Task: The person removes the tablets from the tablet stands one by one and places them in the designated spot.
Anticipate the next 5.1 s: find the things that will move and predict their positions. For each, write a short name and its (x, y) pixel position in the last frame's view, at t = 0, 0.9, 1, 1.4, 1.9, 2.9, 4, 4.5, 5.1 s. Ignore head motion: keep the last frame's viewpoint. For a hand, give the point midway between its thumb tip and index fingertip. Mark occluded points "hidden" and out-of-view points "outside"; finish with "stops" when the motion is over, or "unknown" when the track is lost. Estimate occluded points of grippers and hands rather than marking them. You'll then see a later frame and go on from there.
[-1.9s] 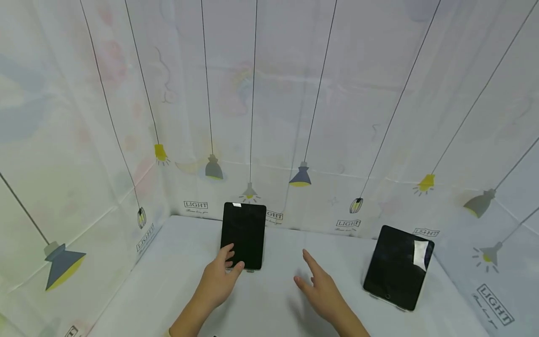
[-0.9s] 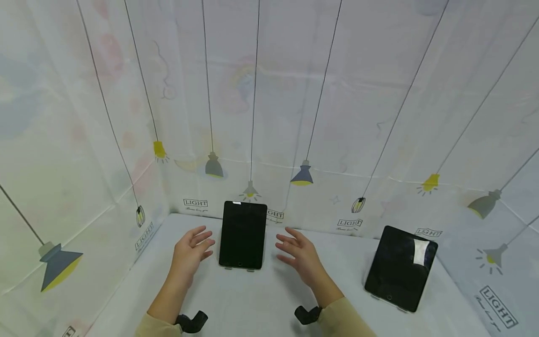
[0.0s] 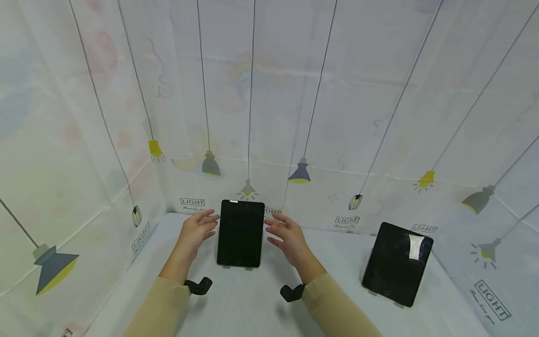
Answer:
black tablet: (241, 233) (240, 236) (240, 237) (240, 236) (240, 243) (241, 272) (237, 296) (237, 303) (236, 310)
left hand: (223, 215) (228, 215) (228, 215) (228, 216) (228, 220) (228, 242) (227, 263) (227, 269) (227, 276)
right hand: (278, 217) (269, 219) (269, 219) (268, 220) (269, 223) (271, 244) (269, 267) (268, 273) (270, 281)

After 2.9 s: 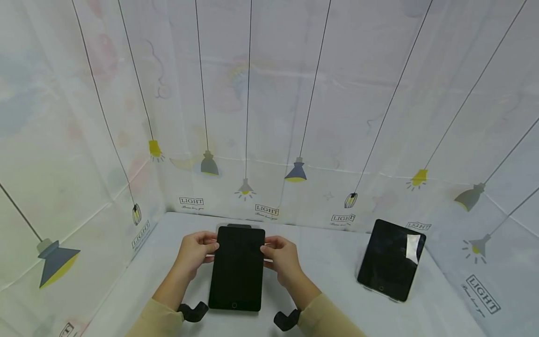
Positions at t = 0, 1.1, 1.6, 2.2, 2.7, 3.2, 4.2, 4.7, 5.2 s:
black tablet: (238, 268) (236, 290) (235, 297) (234, 304) (235, 306) (238, 311) stops
left hand: (227, 239) (225, 260) (225, 266) (225, 273) (225, 274) (220, 272) (230, 267) (244, 268) (259, 270)
right hand: (268, 241) (266, 264) (265, 269) (268, 277) (269, 279) (272, 281) (284, 281) (296, 281) (311, 283)

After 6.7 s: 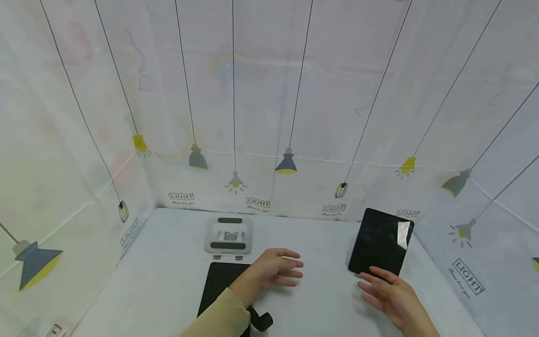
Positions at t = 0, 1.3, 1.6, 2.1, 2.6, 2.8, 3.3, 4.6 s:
left hand: (305, 258) (323, 237) (327, 236) (334, 231) (344, 227) (347, 228) (358, 224) (366, 225)
right hand: (373, 269) (413, 264) (418, 262) (425, 256) (426, 248) (424, 246) (420, 239) (422, 237)

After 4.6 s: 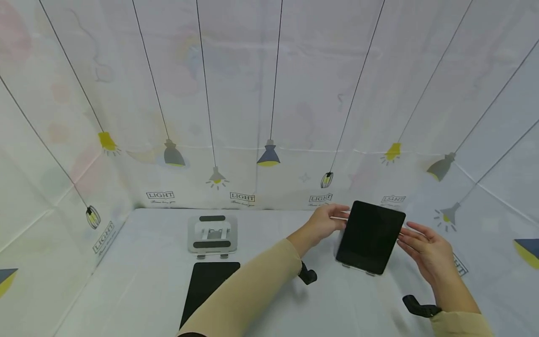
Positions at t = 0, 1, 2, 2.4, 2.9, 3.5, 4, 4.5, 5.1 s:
black tablet: (371, 238) (371, 242) (366, 245) (362, 251) (359, 259) (357, 269) (353, 278) (351, 283) (347, 290)
left hand: (353, 216) (358, 220) (352, 218) (348, 221) (344, 228) (340, 237) (336, 245) (333, 251) (329, 257)
right hand: (408, 226) (403, 231) (398, 230) (393, 232) (387, 237) (382, 244) (377, 251) (374, 255) (369, 262)

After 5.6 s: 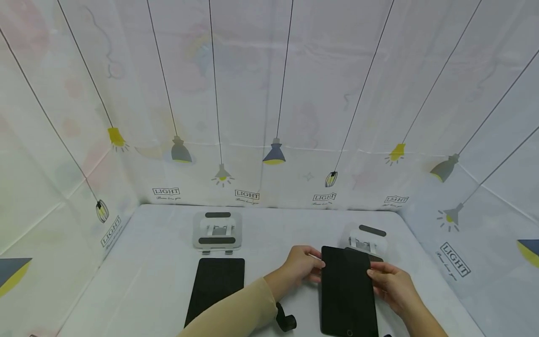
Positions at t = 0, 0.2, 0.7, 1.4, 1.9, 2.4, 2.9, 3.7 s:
black tablet: (348, 292) (347, 293) (343, 296) (342, 299) (341, 302) (341, 305) stops
left hand: (330, 260) (329, 262) (326, 264) (323, 265) (322, 269) (320, 272) (319, 273) (315, 270)
right hand: (369, 265) (368, 266) (364, 269) (364, 273) (366, 276) (368, 278) (368, 280) (373, 280)

